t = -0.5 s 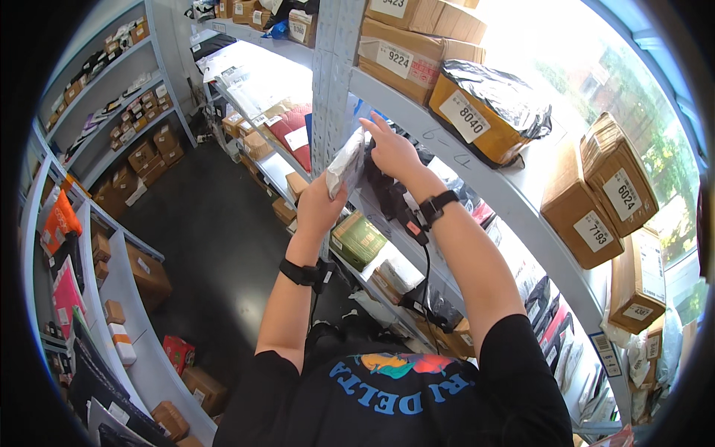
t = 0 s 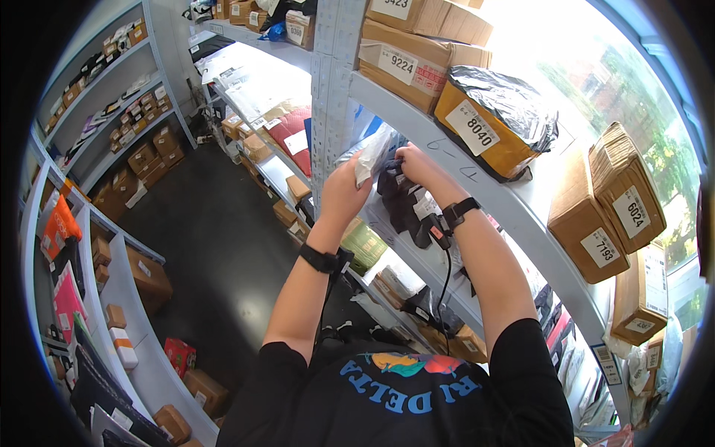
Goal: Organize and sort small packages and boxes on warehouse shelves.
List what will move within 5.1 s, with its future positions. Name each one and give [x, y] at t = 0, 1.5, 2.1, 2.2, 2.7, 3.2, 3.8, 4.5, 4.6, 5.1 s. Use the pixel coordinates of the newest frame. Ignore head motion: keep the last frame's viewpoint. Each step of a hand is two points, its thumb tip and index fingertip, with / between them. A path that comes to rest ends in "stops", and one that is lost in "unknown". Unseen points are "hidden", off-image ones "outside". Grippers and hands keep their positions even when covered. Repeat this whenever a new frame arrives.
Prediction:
white padded mailer labeled 1601: hidden hidden hidden hidden [595, 398] [580, 386] [587, 394] [591, 394] [590, 394] [584, 392]
left hand: [370, 174]/[365, 151] [478, 338]/[496, 339] [551, 416]/[560, 414] [559, 420]/[570, 417] [558, 384]/[569, 376] [561, 384]/[563, 379] [563, 394]/[573, 388] [563, 396]/[567, 388] [568, 396]/[576, 388] [563, 391]/[571, 387]
right hand: [405, 164]/[395, 160] [527, 374]/[529, 362] [572, 406]/[584, 400] [571, 401]/[581, 395] [576, 392]/[588, 390] [560, 384]/[572, 375] [572, 393]/[579, 388] [568, 396]/[577, 388] [573, 392]/[582, 386] [584, 390]/[588, 386]

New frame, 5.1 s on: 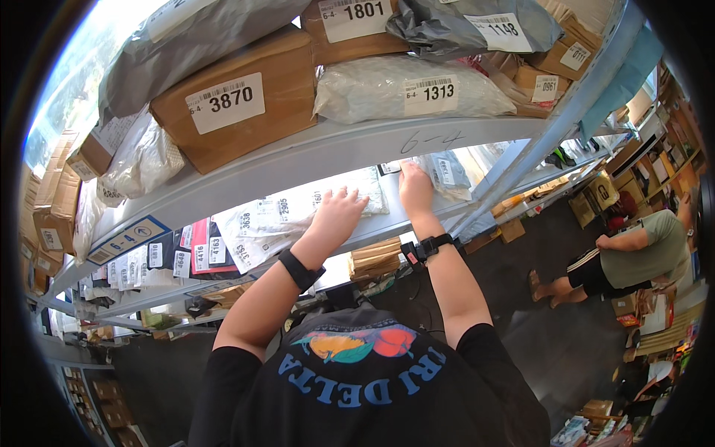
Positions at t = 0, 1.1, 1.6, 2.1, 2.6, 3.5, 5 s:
white padded mailer labeled 1601: [350, 192] [327, 197] stops
black mailer with white label: [395, 167] [359, 186] [352, 181] stops
blue-gray plastic mailer: [449, 171] [449, 171] [449, 171] [449, 171] [437, 172] [405, 168] [404, 159]
small gray labeled packet: hidden hidden hidden hidden hidden [468, 165] [431, 167]
left hand: [353, 213]/[363, 197] [357, 218]/[363, 196] [380, 214]/[390, 200] [378, 212]/[389, 195] [423, 181]/[422, 179] [416, 163]/[412, 165] [405, 199]/[423, 182]
right hand: [399, 172]/[399, 161] [408, 183]/[404, 163] [421, 205]/[419, 179] [431, 194]/[428, 175] [452, 201]/[455, 177] [470, 182]/[474, 172] [450, 181]/[442, 165]

